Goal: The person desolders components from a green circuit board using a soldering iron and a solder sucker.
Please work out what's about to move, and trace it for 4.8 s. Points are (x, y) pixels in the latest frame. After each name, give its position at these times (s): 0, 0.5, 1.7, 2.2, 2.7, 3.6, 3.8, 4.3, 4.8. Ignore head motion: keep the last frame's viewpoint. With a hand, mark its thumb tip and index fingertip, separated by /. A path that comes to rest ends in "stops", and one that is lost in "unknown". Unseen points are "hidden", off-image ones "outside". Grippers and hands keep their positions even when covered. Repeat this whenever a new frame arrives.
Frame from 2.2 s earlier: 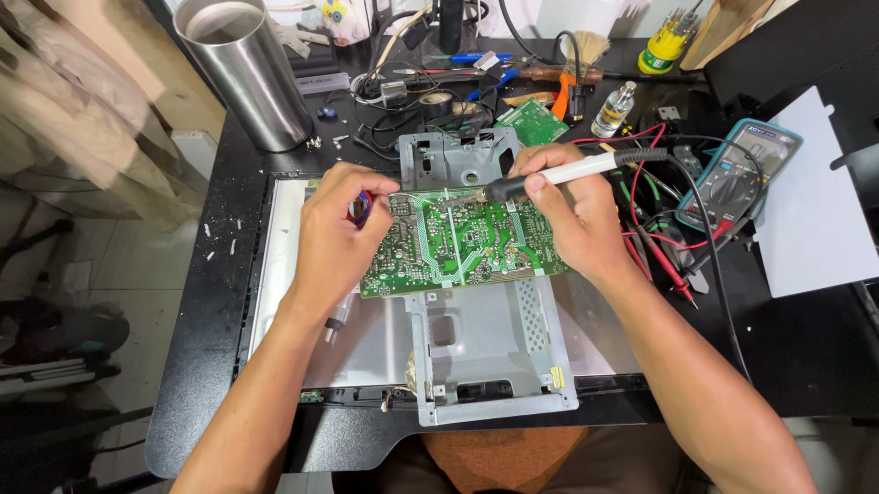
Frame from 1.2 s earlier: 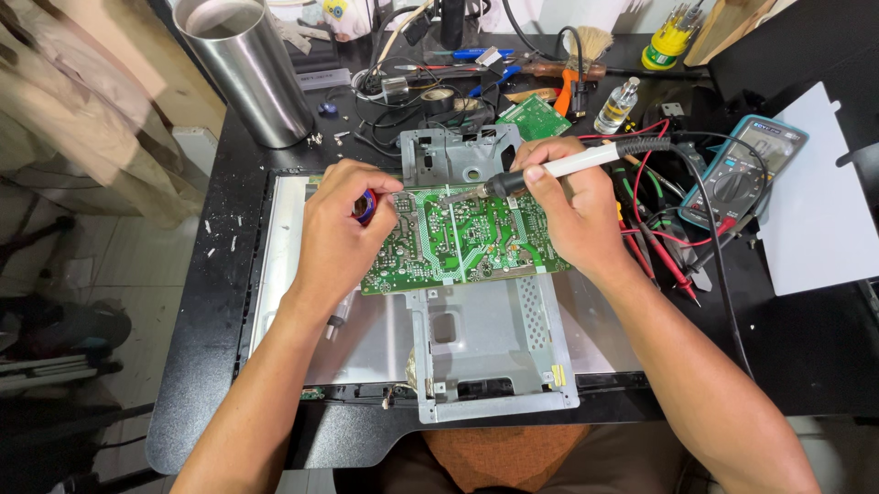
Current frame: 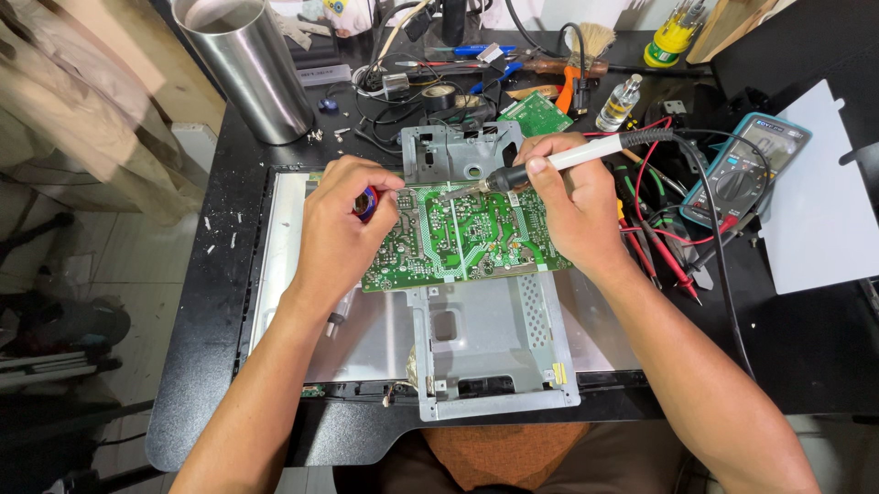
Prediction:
red and purple solder wire spool: (365, 203) (365, 204) (368, 205) (372, 207) (374, 208) (349, 193) stops
left hand: (392, 197)/(394, 184) (392, 197)/(395, 184) (394, 202)/(397, 186) (395, 202)/(401, 188) (398, 204)/(404, 188) (372, 184)/(380, 168) stops

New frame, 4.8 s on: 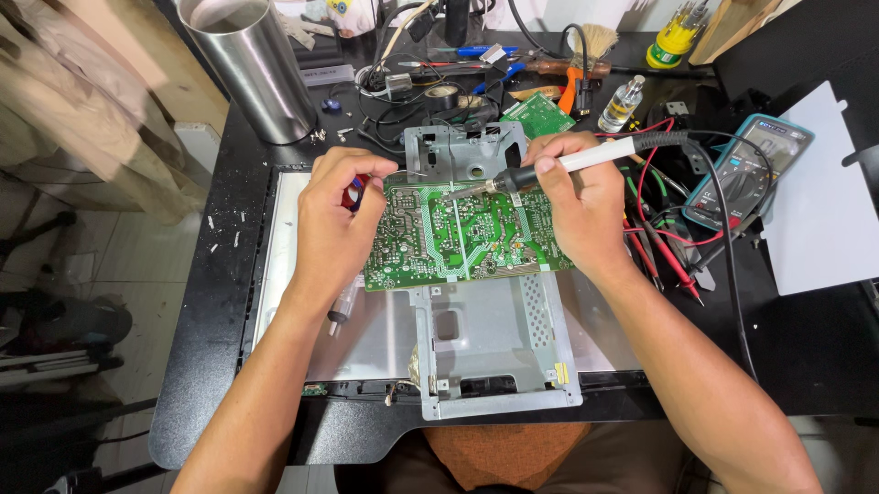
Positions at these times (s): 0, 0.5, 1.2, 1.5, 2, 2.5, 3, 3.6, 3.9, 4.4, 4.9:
white-handled soldering iron: (560, 165) (561, 167) (557, 167) (553, 170) (549, 185) stops
red and purple solder wire spool: (354, 192) (371, 200) (378, 201) (378, 200) (379, 201) (381, 201) (382, 200) (387, 204) (365, 190) (311, 173) (317, 180)
left hand: (379, 185)/(390, 169) (397, 194)/(401, 179) (405, 198)/(409, 182) (405, 196)/(407, 182) (401, 195)/(405, 184) (403, 196)/(406, 185) (403, 197)/(406, 188) (410, 202)/(414, 188) (387, 187)/(393, 169) (340, 155)/(343, 151) (343, 165)/(354, 160)
right hand: (540, 161)/(545, 160) (540, 161)/(544, 159) (533, 161)/(542, 162) (530, 165)/(539, 167) (517, 180)/(526, 174) (510, 190)/(521, 188) (511, 190)/(522, 187) (511, 191)/(521, 189) (513, 191)/(522, 188) (522, 182)/(531, 181) (521, 183)/(532, 181)

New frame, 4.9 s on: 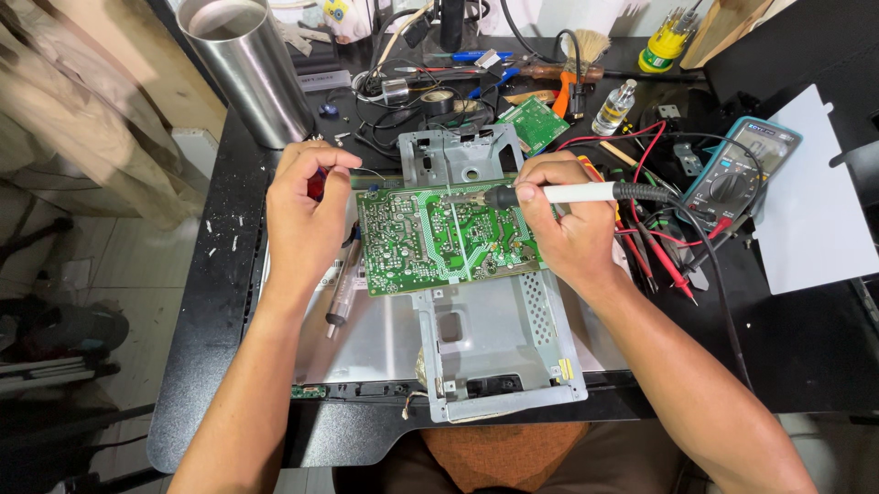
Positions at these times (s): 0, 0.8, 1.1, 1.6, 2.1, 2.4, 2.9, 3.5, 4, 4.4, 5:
white-handled soldering iron: (548, 193) (562, 183) stops
red and purple solder wire spool: (317, 184) (331, 184) (355, 195) (373, 207) (375, 207) (376, 208) (380, 209) (387, 210) (392, 211) (383, 202) (318, 177)
left hand: (343, 168)/(354, 164) (359, 172)/(370, 166) (384, 190)/(391, 173) (403, 206)/(404, 192) (406, 206)/(406, 192) (406, 206)/(408, 194) (408, 209)/(410, 195) (412, 211)/(416, 199) (417, 212)/(419, 202) (405, 200)/(414, 187) (341, 167)/(357, 157)
right hand: (519, 185)/(530, 183) (537, 176)/(541, 177) (541, 170)/(547, 173) (535, 175)/(541, 177) stops

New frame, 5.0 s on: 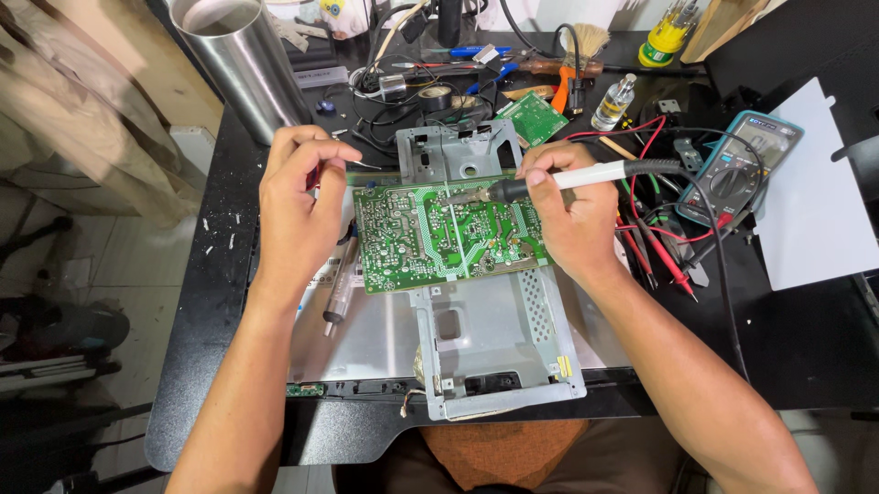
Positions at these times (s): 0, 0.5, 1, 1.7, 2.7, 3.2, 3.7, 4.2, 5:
white-handled soldering iron: (555, 181) (555, 182) (555, 182) (579, 148) (570, 154) (576, 143) (582, 139) (556, 168) (556, 176)
red and purple solder wire spool: (315, 177) (313, 180) (318, 181) (312, 174) (294, 204) (286, 215) stops
blue and silver solder sucker: (345, 276) (345, 276) (345, 276) (345, 276) (345, 276) (347, 282) (227, 195) (264, 62) (332, 114)
left hand: (338, 166)/(353, 156) (339, 168)/(350, 157) (345, 168)/(354, 157) (342, 160)/(337, 151) (324, 232)/(319, 207) (363, 263)/(347, 218) (230, 205)/(228, 186) (219, 50)/(276, 38) (323, 112)/(319, 90)
right hand: (532, 174)/(536, 172) (534, 173)/(537, 173) (532, 173)/(536, 173) (588, 136)/(580, 135) (570, 143)/(562, 141) (578, 133)/(566, 132) (579, 131)/(566, 122) (536, 171)/(540, 160) (532, 174)/(541, 169)

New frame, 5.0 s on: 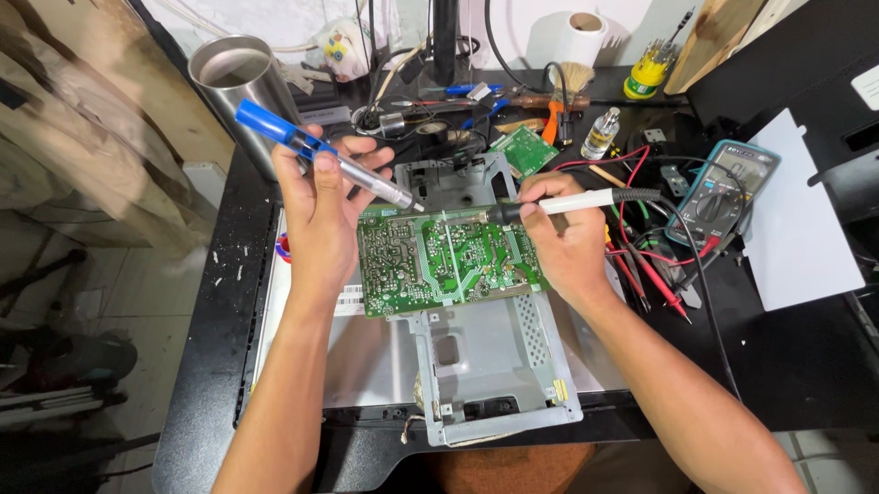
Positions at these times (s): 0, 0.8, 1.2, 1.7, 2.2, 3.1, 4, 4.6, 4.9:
blue and silver solder sucker: (330, 156) (336, 159) (342, 159) (348, 161) (356, 164) (323, 155) (132, 190) (134, 201) (142, 193)
left hand: (322, 154)/(319, 134) (323, 156)/(326, 130) (331, 160)/(333, 132) (338, 160)/(339, 135) (349, 161)/(349, 139) (311, 151)/(308, 120) (71, 178)/(141, 178) (109, 184)/(140, 184) (111, 179)/(152, 180)

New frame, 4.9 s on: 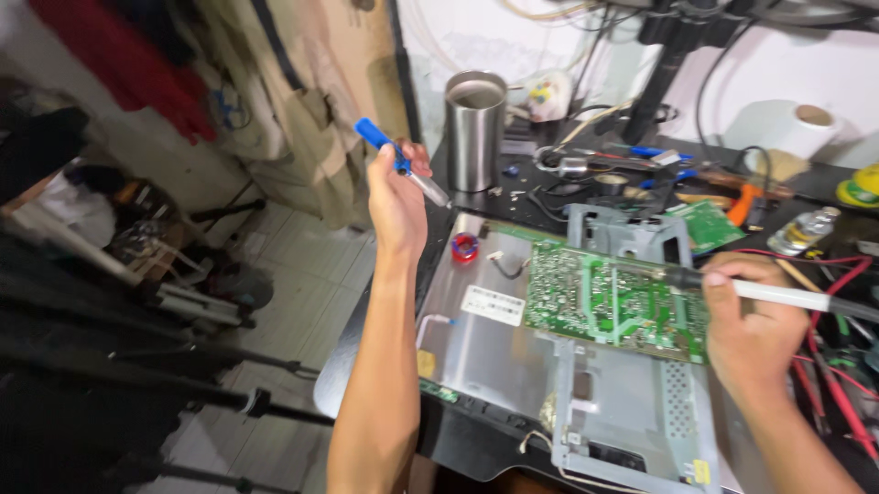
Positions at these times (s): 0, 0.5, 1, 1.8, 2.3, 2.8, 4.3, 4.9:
white-handled soldering iron: (735, 287) (744, 289) (738, 291) (733, 290) (733, 290) (732, 290) (760, 286) (759, 286)
blue and silver solder sucker: (404, 165) (539, 171) (558, 191) (561, 202) (573, 215) (578, 227) (397, 183) (391, 187)
left hand: (386, 149)/(408, 158) (534, 169)/(541, 151) (558, 191)/(562, 179) (566, 201)/(564, 190) (583, 219)/(580, 205) (591, 239)/(587, 223) (363, 171)/(399, 178) (384, 175)/(396, 183)
right hand: (711, 274)/(719, 281) (714, 275)/(722, 278) (707, 277)/(718, 278) (703, 278)/(713, 278) (702, 277)/(712, 277) (702, 278)/(714, 278) (739, 270)/(743, 283) (735, 268)/(740, 276)

